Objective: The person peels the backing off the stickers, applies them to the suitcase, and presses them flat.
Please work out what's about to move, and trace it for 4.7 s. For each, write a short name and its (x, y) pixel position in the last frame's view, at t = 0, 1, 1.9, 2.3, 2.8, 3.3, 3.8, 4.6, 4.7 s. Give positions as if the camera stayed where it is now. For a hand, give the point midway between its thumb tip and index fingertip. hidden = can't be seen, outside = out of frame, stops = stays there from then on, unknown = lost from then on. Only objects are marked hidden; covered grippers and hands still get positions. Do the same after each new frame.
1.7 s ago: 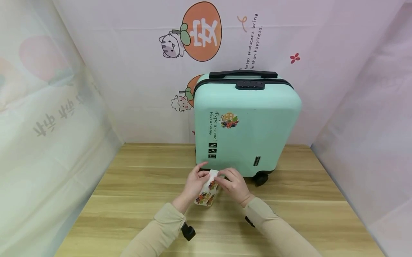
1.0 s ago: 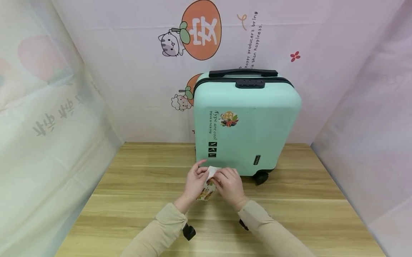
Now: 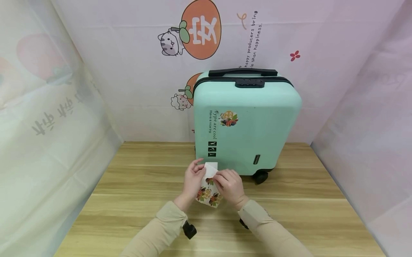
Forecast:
white sticker backing sheet: (209, 187) (214, 198) (214, 197) (215, 201) stops
colorful fruit sticker: (211, 181) (222, 185) (225, 172) (225, 169) (221, 166) (214, 164) (213, 162) (220, 177) (222, 174)
left hand: (208, 164) (205, 177) (199, 182) (199, 175) (213, 168) (216, 169) (214, 167) (223, 178) (224, 174)
right hand: (217, 178) (225, 187) (237, 172) (238, 171) (234, 170) (226, 170) (235, 171) (228, 176) (230, 173)

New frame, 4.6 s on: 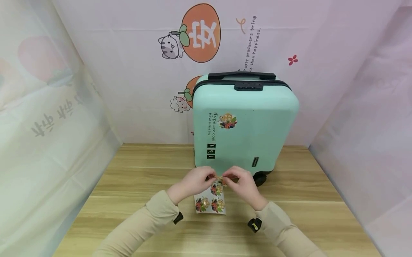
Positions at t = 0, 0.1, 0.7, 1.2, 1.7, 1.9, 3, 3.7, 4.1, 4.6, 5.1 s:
colorful fruit sticker: (219, 178) (221, 176) (230, 161) (235, 147) (248, 133) (252, 129) (254, 123) stops
left hand: (221, 179) (223, 176) (227, 158) (232, 144) (245, 131) (248, 130) (251, 126) (253, 121) stops
right hand: (226, 178) (229, 175) (241, 159) (246, 146) (258, 132) (262, 128) (264, 121) stops

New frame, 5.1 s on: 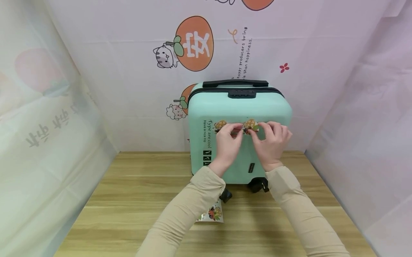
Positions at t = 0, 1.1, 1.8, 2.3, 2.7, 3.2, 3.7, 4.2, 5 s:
left hand: (248, 128) (244, 133) (221, 113) (222, 112) (221, 112) (220, 112) stops
right hand: (260, 125) (260, 120) (243, 135) (241, 137) (252, 132) (247, 133) (242, 135) (237, 138) (250, 137)

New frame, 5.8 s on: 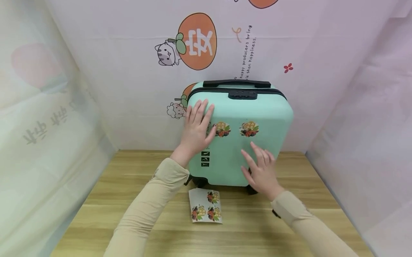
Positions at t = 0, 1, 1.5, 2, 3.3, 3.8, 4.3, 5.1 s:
white sticker backing sheet: (206, 206) (206, 206) (206, 205) (206, 206) (212, 199) (211, 183) (212, 183) (208, 176)
left hand: (218, 115) (193, 171) (197, 189) (196, 195) (199, 189) (197, 181) stops
right hand: (246, 157) (226, 193) (226, 198) (217, 202) (223, 188) (228, 177) (230, 178) (231, 170)

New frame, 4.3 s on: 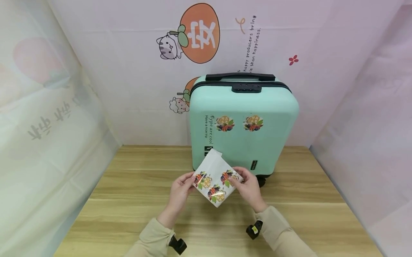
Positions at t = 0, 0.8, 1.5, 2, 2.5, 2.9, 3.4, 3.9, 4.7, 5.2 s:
white sticker backing sheet: (216, 178) (212, 172) (211, 173) (212, 176) (213, 177) (208, 183) (207, 185) (213, 180) stops
colorful fruit sticker: hidden hidden (202, 175) (203, 178) (206, 178) (209, 180) (209, 183) (209, 185) stops
left hand: (200, 175) (201, 175) (203, 175) (197, 171) (203, 173) (207, 176) stops
right hand: (234, 174) (235, 165) (227, 168) (228, 173) (229, 170) (214, 176) (213, 179) (212, 180) stops

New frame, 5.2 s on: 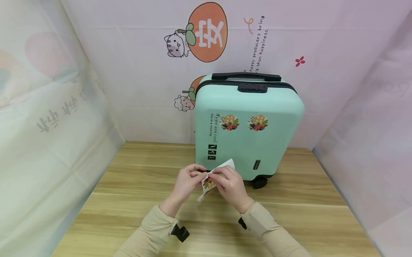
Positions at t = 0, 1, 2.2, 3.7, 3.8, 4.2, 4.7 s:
white sticker backing sheet: (214, 177) (214, 177) (214, 178) (186, 190) (186, 191) (186, 193) (189, 194)
colorful fruit sticker: (209, 183) (210, 186) hidden (219, 169) (220, 169) (220, 169) (219, 164)
left hand: (211, 172) (212, 173) (209, 175) (175, 190) unknown
right hand: (213, 177) (215, 178) (216, 187) (236, 167) stops

